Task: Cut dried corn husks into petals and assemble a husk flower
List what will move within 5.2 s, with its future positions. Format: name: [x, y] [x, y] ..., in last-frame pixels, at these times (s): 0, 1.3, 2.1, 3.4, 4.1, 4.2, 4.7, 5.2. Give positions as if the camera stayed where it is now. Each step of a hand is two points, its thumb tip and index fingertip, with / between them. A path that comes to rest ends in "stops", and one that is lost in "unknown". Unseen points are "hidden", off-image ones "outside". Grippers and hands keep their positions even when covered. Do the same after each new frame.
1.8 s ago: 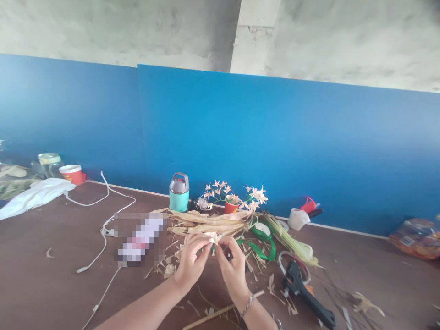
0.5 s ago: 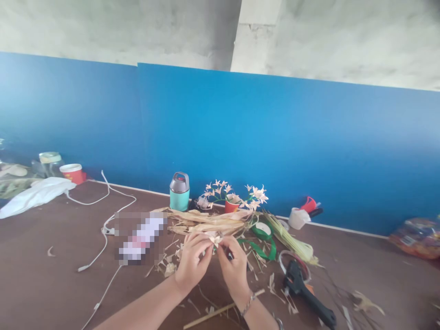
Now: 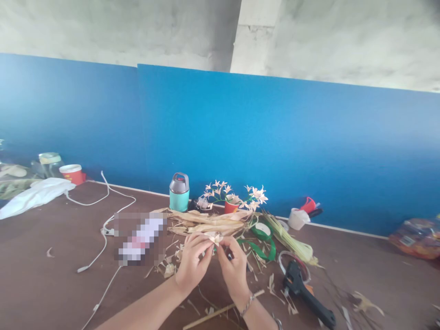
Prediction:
left hand: [211, 246]/[217, 247] [213, 242]/[215, 244] [211, 242]/[212, 246] [211, 243]/[213, 246] [212, 244]/[213, 242] [212, 244]/[213, 237] [201, 234]/[205, 238] [213, 244]/[212, 242]
right hand: [220, 245]/[218, 247] [217, 243]/[217, 247] [217, 243]/[216, 246] [218, 240]/[217, 246] [220, 239]/[220, 246] [222, 238]/[221, 245] [229, 234]/[230, 243] [222, 238]/[221, 246]

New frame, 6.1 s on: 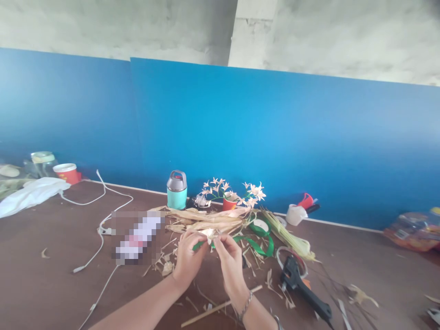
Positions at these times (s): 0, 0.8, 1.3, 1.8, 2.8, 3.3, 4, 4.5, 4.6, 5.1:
right hand: [215, 238]/[214, 244] [217, 239]/[218, 238] [214, 244]/[212, 245] [215, 246]/[212, 250] [213, 247]/[211, 249] [220, 236]/[218, 241] [217, 239]/[218, 251] [220, 238]/[223, 251] [223, 235]/[224, 249] [305, 273]/[297, 269]

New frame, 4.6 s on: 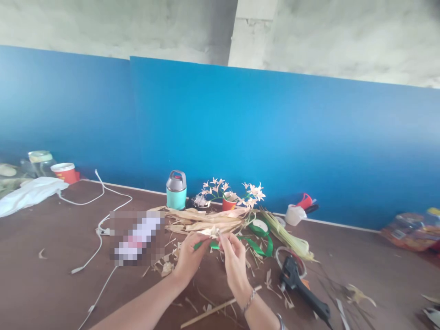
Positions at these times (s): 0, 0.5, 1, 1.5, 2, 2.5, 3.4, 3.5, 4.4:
black hot glue gun: [296, 281] [297, 285] [301, 263] [223, 259] [227, 262] stops
left hand: [209, 240]/[212, 242] [211, 242]/[213, 243] [210, 239]/[212, 244] [206, 239]/[209, 244] [209, 241]/[211, 248] [210, 241]/[211, 250] stops
right hand: [222, 236]/[223, 250] [303, 273]/[296, 270] [307, 274]/[305, 265] [227, 265]/[224, 260] [230, 263]/[228, 264] stops

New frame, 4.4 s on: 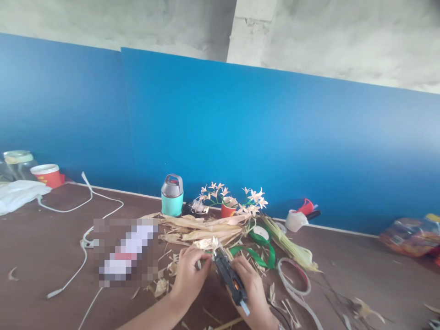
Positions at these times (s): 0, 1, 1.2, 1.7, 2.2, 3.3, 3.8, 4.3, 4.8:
small corn husk flower: [214, 245] [213, 245] [213, 246] [213, 245] [212, 244] [198, 227] stops
black hot glue gun: [229, 277] [229, 277] [229, 278] [229, 278] [228, 277] [295, 285] [294, 292] stops
left hand: [210, 256]/[211, 266] [209, 256]/[211, 265] [209, 257]/[211, 264] [209, 256]/[211, 265] [209, 253]/[210, 261] [198, 242]/[200, 244] stops
right hand: [232, 280]/[230, 280] [232, 281]/[230, 282] [231, 283]/[229, 280] [232, 285]/[229, 280] [234, 281]/[230, 277] [305, 300]/[302, 289] [307, 311]/[303, 294] [203, 263]/[204, 265] [206, 262]/[203, 263]

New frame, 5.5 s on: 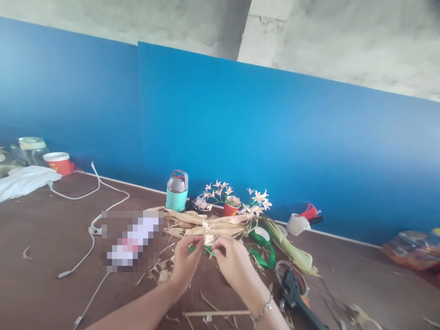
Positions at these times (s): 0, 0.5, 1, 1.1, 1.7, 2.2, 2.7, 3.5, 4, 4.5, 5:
small corn husk flower: [206, 227] [211, 231] [211, 231] [211, 231] [212, 234] [212, 234] [212, 234] [211, 236] [212, 233] [212, 237] [211, 245]
left hand: [202, 240]/[204, 243] [208, 243]/[209, 246] [208, 243]/[208, 249] [208, 243]/[208, 249] [206, 246]/[207, 254] [206, 247]/[206, 257] [205, 247]/[206, 256] [205, 248]/[207, 256] [206, 244]/[209, 245] [208, 245]/[208, 234] [208, 246]/[210, 247]
right hand: [220, 250]/[212, 253] [221, 243]/[213, 243] [219, 242]/[213, 244] [220, 241]/[216, 245] [219, 236]/[216, 242] [218, 236]/[215, 244] [217, 236]/[214, 243] [216, 237]/[214, 242] [216, 233]/[219, 247] [219, 240]/[221, 250] [217, 244]/[218, 253]

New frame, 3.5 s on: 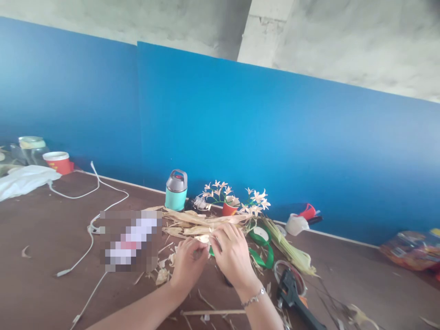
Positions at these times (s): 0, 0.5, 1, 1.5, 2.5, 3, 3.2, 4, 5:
small corn husk flower: [210, 236] [211, 233] [211, 236] [210, 244] [209, 245] [209, 246] [209, 247] [210, 251] [218, 266]
left hand: [204, 248]/[206, 255] [204, 244]/[207, 244] [207, 245]/[207, 234] [207, 246]/[208, 246] [209, 247]/[208, 249] [210, 248]/[210, 250] [210, 248]/[210, 250] [212, 251]/[211, 256] [221, 264]/[219, 269]
right hand: [215, 236]/[213, 241] [215, 232]/[217, 247] [217, 239]/[220, 249] [215, 244]/[216, 253] [216, 246]/[219, 254] [215, 248]/[214, 254] [215, 249]/[214, 254] [215, 245]/[213, 248] [218, 255]/[216, 260]

